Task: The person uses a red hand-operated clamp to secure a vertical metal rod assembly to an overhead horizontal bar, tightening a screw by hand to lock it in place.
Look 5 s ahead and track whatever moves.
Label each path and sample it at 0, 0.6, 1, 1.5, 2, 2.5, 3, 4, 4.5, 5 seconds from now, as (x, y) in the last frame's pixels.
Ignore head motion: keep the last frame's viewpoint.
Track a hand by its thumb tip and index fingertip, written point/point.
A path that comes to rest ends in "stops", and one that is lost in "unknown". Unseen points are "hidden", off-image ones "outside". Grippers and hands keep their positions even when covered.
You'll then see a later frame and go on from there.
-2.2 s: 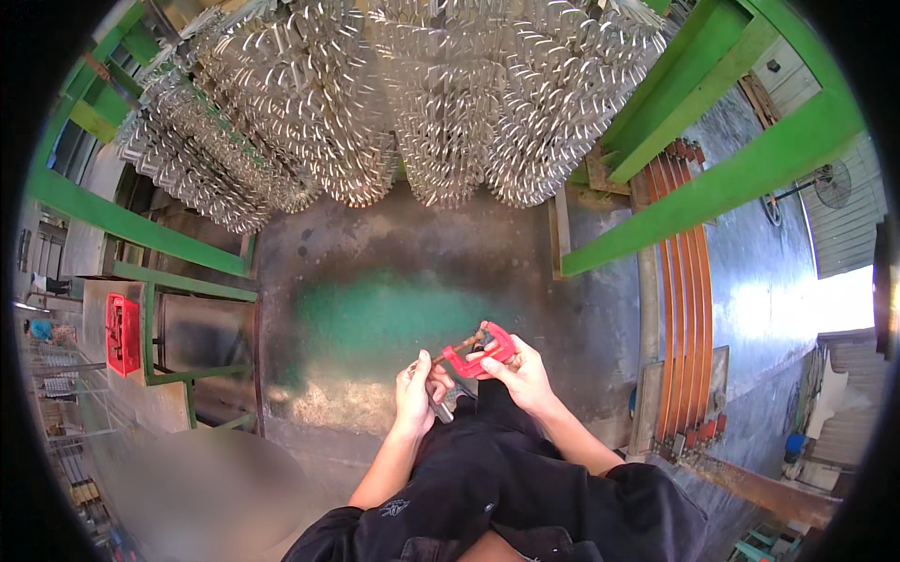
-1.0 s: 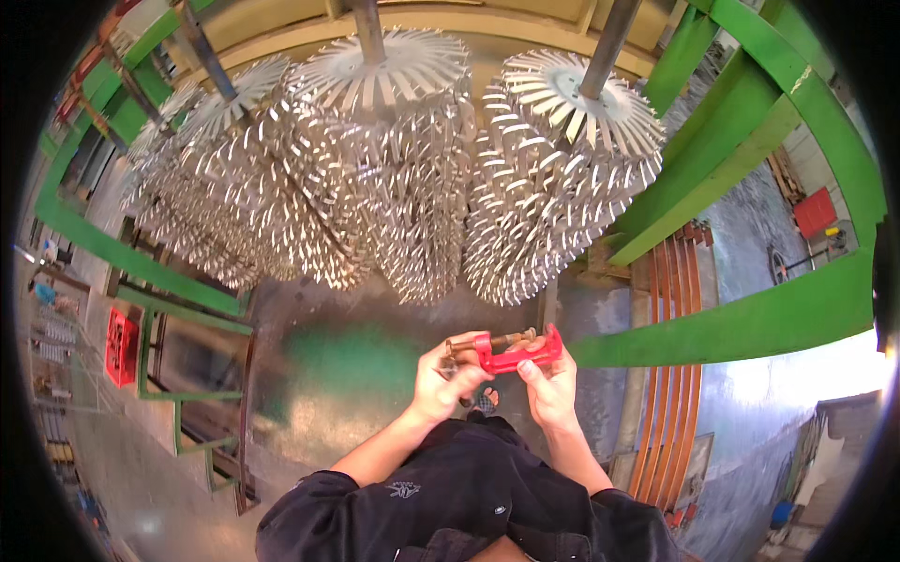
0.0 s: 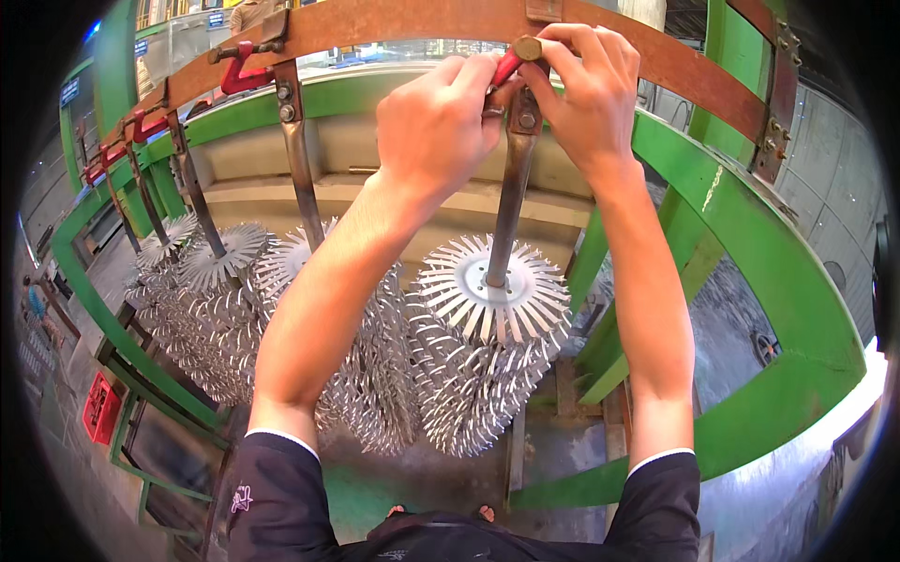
red C-clamp: (510, 62) (538, 42) (543, 36) (540, 38) (522, 46) (531, 35) (540, 32) (542, 40) (541, 34) (560, 32)
metal socket wrench: (491, 112) (504, 79) hidden hidden hidden hidden (414, 113) (402, 131) (415, 116) (458, 74)
left hand: (507, 86)/(490, 72) (510, 68)/(514, 40) (535, 69)/(520, 53) (539, 54)/(525, 43) (534, 51)/(519, 45) (532, 51)/(511, 51) (534, 54)/(514, 51) (527, 73)/(511, 47) (539, 62)/(525, 41) (512, 57)/(513, 16)
right hand: (527, 66)/(530, 41) (550, 43)/(549, 21) (590, 38)/(577, 7) (580, 18)/(628, 14) (569, 14)/(622, 10) (571, 18)/outside (590, 17)/outside (565, 42)/(610, 18) (590, 18)/(600, 1) (552, 82)/(596, 31)

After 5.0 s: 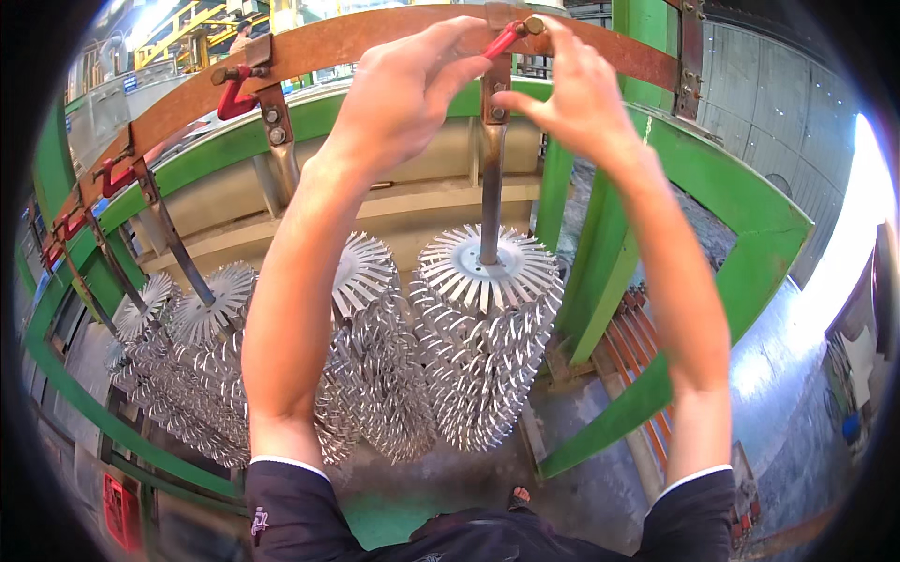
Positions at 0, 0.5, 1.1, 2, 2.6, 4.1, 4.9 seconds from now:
red C-clamp: (506, 39) (496, 32) (488, 23) (492, 22) (481, 37) (391, 48) (475, 33)
metal socket wrench: (427, 85) (489, 33) hidden hidden (496, 27) hidden (477, 37)
left hand: (484, 66)/(476, 32) (517, 46)/(489, 15) (510, 20)/(460, 20) (513, 20)/(470, 15) (522, 37)/(474, 16) (423, 41)/(414, 15) (505, 52)/(465, 38)
right hand: (506, 80)/(534, 34) (440, 58)/(468, 13) (430, 47)/(483, 6) (434, 45)/(466, 14) (438, 46)/(482, 8) (373, 57)/(396, 32) (436, 47)/(471, 18)

